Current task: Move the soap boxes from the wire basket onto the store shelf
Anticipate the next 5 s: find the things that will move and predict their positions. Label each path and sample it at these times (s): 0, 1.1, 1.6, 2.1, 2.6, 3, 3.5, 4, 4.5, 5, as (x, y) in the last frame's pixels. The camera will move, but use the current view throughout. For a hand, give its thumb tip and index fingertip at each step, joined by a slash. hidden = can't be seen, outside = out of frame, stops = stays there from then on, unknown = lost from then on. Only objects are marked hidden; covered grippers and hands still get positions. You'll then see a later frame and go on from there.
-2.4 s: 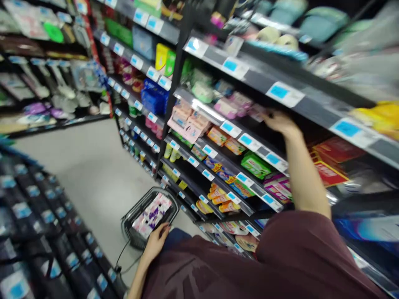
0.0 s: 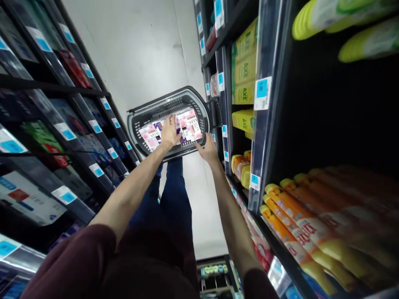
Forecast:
pink and white LUX soap box: hidden (163, 208) (118, 246) outside outside outside outside outside outside outside
left hand: (185, 132)/(177, 115) (154, 218)/(160, 204) (109, 253)/(117, 228) outside outside outside unknown
right hand: (196, 144)/(205, 133) (170, 214)/(173, 194) (125, 268)/(135, 237) outside/(147, 284) outside outside outside outside outside outside

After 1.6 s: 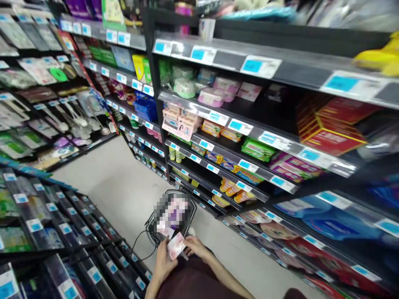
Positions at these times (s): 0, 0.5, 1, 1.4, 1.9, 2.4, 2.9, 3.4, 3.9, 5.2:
pink and white LUX soap box: (176, 245) (188, 248) (205, 258) (214, 262) (231, 277) (226, 274) (226, 274) (226, 273) (226, 273) (229, 275)
left hand: (175, 258)/(172, 236) (188, 260)/(178, 234) (208, 275)/(189, 247) (216, 283)/(198, 251) outside/(219, 266) (227, 296)/(211, 263) (226, 296)/(212, 262) (226, 294)/(212, 261) (225, 293)/(212, 262) (230, 296)/(215, 262)
right hand: (181, 239)/(183, 244) (192, 240)/(195, 244) (214, 248)/(205, 258) (224, 254)/(220, 271) (242, 266)/(231, 277) (240, 268)/(231, 278) (240, 270)/(230, 277) (239, 268)/(229, 275) (240, 269)/(228, 274) (243, 270)/(231, 276)

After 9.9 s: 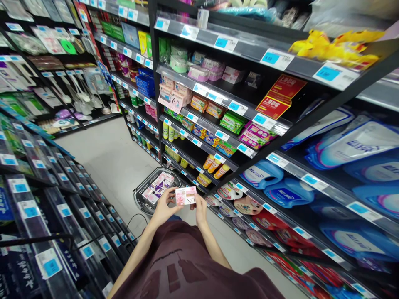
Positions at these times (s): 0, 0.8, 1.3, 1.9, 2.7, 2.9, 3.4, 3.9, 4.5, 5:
right hand: (195, 193)/(188, 200) (195, 194)/(189, 201) (195, 193)/(188, 199) (195, 193)/(188, 199) (187, 202)/(184, 194) (185, 202)/(183, 195) (184, 205)/(183, 193) (184, 207)/(184, 195) (184, 207)/(185, 192) (183, 205)/(191, 193)

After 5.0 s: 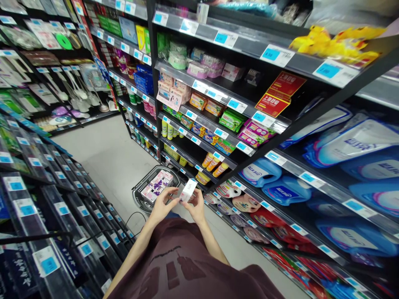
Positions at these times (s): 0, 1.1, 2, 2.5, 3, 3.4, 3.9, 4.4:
left hand: (179, 199)/(178, 190) (177, 198)/(175, 189) (177, 198)/(175, 189) (177, 197)/(175, 189) (176, 197)/(174, 188) (173, 195)/(171, 189) stops

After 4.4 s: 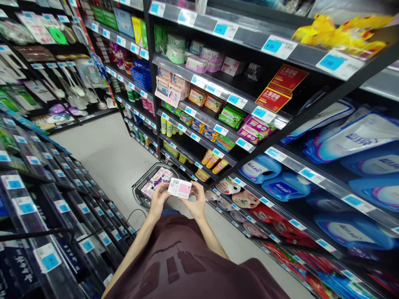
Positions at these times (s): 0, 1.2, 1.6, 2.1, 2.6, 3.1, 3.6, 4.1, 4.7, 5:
left hand: (170, 191)/(169, 185) (178, 195)/(176, 185) (188, 206)/(178, 181) (175, 198)/(185, 189) (165, 192)/(182, 188) stops

